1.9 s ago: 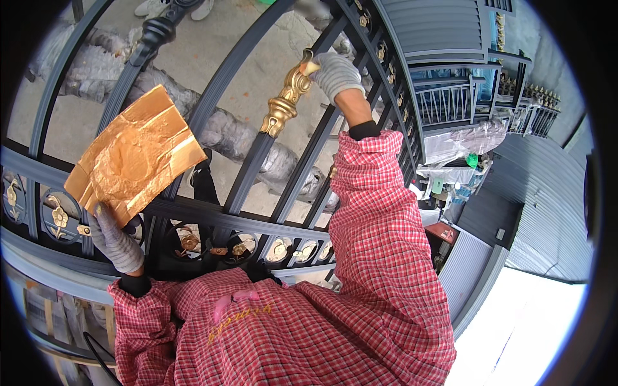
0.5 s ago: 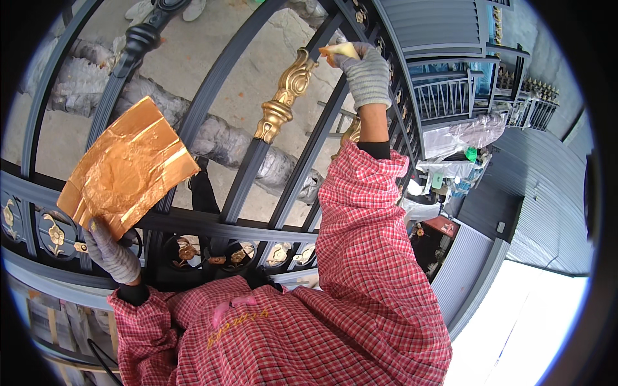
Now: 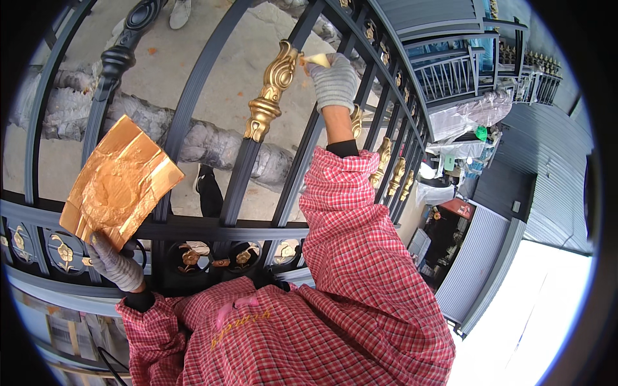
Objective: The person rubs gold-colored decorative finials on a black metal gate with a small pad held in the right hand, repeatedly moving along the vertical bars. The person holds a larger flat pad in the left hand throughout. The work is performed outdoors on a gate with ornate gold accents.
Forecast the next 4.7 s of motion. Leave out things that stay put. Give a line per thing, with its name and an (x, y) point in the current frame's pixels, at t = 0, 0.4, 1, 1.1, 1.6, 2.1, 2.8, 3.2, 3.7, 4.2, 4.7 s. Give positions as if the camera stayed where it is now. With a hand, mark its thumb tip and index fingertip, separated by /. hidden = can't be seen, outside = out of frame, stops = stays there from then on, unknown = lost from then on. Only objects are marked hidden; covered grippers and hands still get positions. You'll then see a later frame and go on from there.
gold-painted cardboard palette: (120, 183) (115, 191) (104, 188) (107, 171) (346, 107) (369, 143) (364, 150) (369, 167) (377, 165) (380, 163) (384, 164)
small gold-stained sponge pad: (316, 61) (315, 68) (301, 72) (304, 80) (330, 147) (352, 169) (346, 172) (350, 183) (359, 181) (363, 180) (365, 182)
left hand: (103, 239)/(89, 227) (106, 240)/(92, 231) (87, 238)/(83, 219) (95, 229)/(88, 208) (305, 139)/(289, 120) (287, 50)/(276, 35) (276, 33)/(260, 30) (256, 37)/(249, 28) (271, 39)/(265, 30) (266, 38)/(260, 31) (268, 25)/(259, 19)
right hand: (304, 60)/(321, 61) (307, 68)/(320, 67) (298, 73)/(306, 74) (302, 85)/(305, 84) (339, 161)/(328, 141) (361, 178)/(354, 164) (352, 180)/(347, 168) (359, 193)/(356, 179) (367, 193)/(363, 177) (372, 192)/(367, 175) (375, 194)/(370, 177)

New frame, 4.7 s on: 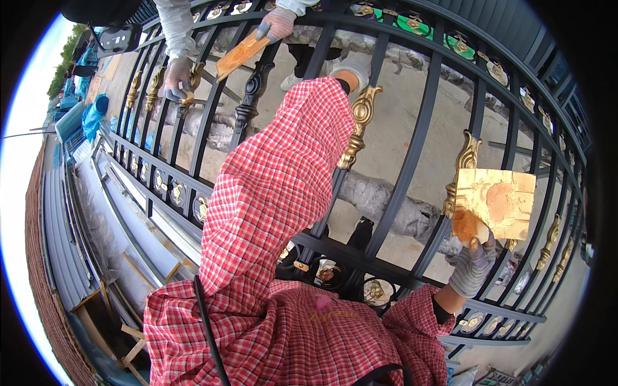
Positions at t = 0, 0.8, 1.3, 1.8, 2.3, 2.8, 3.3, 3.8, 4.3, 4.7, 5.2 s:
gold-painted cardboard palette: (494, 204) (396, 195) (300, 166) (260, 175) (244, 175) (241, 175) (243, 175) (240, 178) (242, 179) (244, 177) (237, 184)
small gold-stained sponge pad: (469, 227) (363, 229) (282, 215) (352, 148) (363, 135) (361, 147) (344, 159) (359, 154) (359, 119) (364, 116) (375, 100)
left hand: (367, 72)/(360, 68) (308, 233)/(350, 212) (261, 212)/(276, 190) (237, 213)/(242, 189) (223, 210)/(232, 194) (219, 211)/(229, 193) (221, 211)/(230, 194) (219, 214)/(227, 196) (221, 217)/(229, 198) (223, 213)/(232, 197) (217, 218)/(227, 204)
right hand: (476, 243)/(480, 222) (362, 240)/(369, 224) (284, 227)/(291, 205) (352, 152)/(363, 146) (364, 140)/(371, 135) (356, 155)/(366, 148) (351, 164)/(354, 156) (357, 153)/(364, 149) (358, 121)/(369, 115) (363, 118)/(371, 117) (373, 97)/(377, 102)

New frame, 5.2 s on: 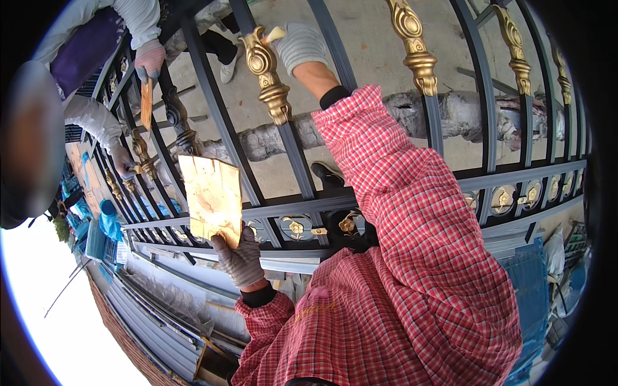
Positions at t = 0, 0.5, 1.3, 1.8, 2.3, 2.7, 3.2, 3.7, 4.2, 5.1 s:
gold-painted cardboard palette: (212, 200) (217, 197) (226, 204) (233, 207) (235, 207) (235, 206) (238, 203) (239, 205) (239, 206) (263, 194)
small gold-stained sponge pad: (273, 35) (275, 25) (269, 60) (283, 70) (289, 50) (282, 53) (318, 64) (263, 32) (269, 19) (396, 1)
left hand: (215, 239)/(219, 220) (218, 237)/(222, 218) (222, 244)/(227, 224) (226, 245)/(236, 229) (226, 245)/(236, 230) (228, 244)/(237, 230) (231, 241)/(237, 229) (233, 243)/(240, 231) (246, 244)/(233, 238) (252, 237)/(245, 224)
right hand: (268, 35)/(278, 34) (269, 29)/(284, 24) (270, 55)/(270, 47) (287, 71)/(282, 58) (293, 56)/(286, 42) (280, 58)/(278, 44) (323, 74)/(317, 59) (266, 36)/(257, 24) (270, 23)/(265, 9) outside

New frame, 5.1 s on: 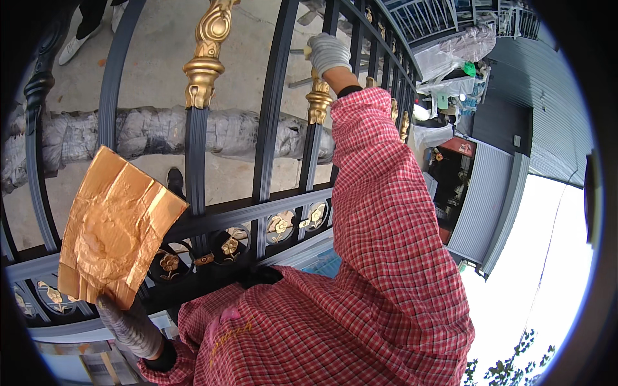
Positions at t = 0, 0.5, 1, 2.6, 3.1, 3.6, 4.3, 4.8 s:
gold-painted cardboard palette: (116, 229) (136, 214) (135, 222) (203, 200) (290, 185) (332, 180) (334, 168) (333, 169)
small gold-stained sponge pad: (308, 51) (316, 44) (329, 41) hidden (396, 155) (385, 142) (370, 125) (375, 128)
left hand: (117, 305)/(96, 286) (139, 281)/(116, 279) (141, 289)/(120, 287) (200, 259)/(163, 231) (301, 225)/(261, 200) (357, 196)/(318, 188) (358, 184)/(322, 178) (353, 181)/(325, 176)
right hand: (313, 51)/(317, 44) (318, 45)/(323, 38) (321, 45)/(333, 39) (356, 101)/(356, 99) (394, 158)/(400, 153) (370, 110)/(368, 108) (372, 127)/(375, 124) (377, 129)/(379, 127)

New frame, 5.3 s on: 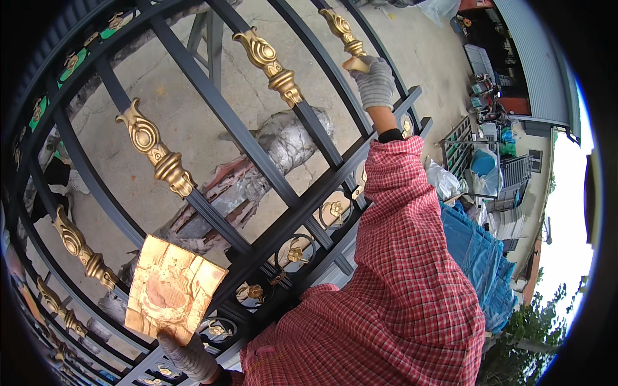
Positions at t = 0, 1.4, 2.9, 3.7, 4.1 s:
gold-painted cardboard palette: (171, 289) (171, 298) outside hidden hidden
small gold-stained sponge pad: (354, 65) (316, 108) outside outside outside
left hand: (173, 331)/(149, 314) (184, 351)/(175, 320) outside outside unknown
right hand: (351, 71)/(360, 60) (325, 120)/(329, 89) outside outside outside

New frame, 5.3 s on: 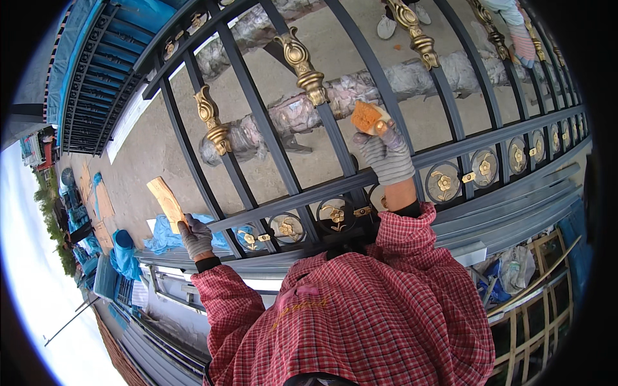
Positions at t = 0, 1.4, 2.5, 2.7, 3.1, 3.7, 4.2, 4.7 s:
gold-painted cardboard palette: (168, 203) (162, 166) (171, 160) (172, 160) (171, 159) (170, 158) (171, 163) (173, 164)
small gold-stained sponge pad: (370, 118) (226, 102) (213, 88) (213, 97) (223, 123) (217, 110) (294, 35) (311, 49)
left hand: (177, 222)/(184, 214) (175, 185)/(182, 176) (179, 181)/(189, 171) (179, 180)/(188, 170) (178, 177)/(188, 165) (180, 175)/(188, 163) (179, 179)/(187, 166) (182, 180)/(191, 167)
right hand: (386, 129)/(375, 110) (219, 108)/(228, 99) (214, 95)/(213, 84) (214, 95)/(212, 90) (216, 112)/(217, 108) (219, 115)/(215, 101) (295, 39)/(295, 26) (303, 38)/(306, 32)

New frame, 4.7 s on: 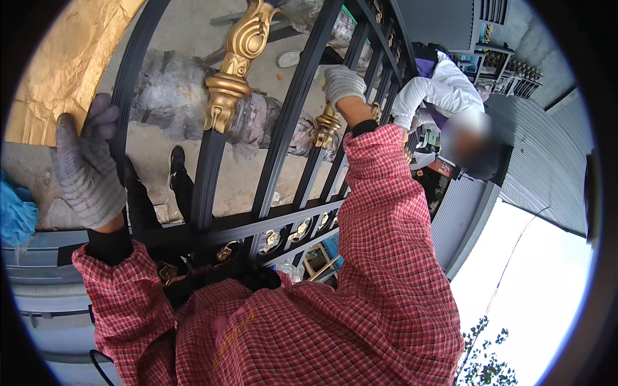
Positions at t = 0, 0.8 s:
small gold-stained sponge pad: (325, 85) (335, 112)
right hand: (337, 78)/(339, 75) (333, 107)/(338, 104)

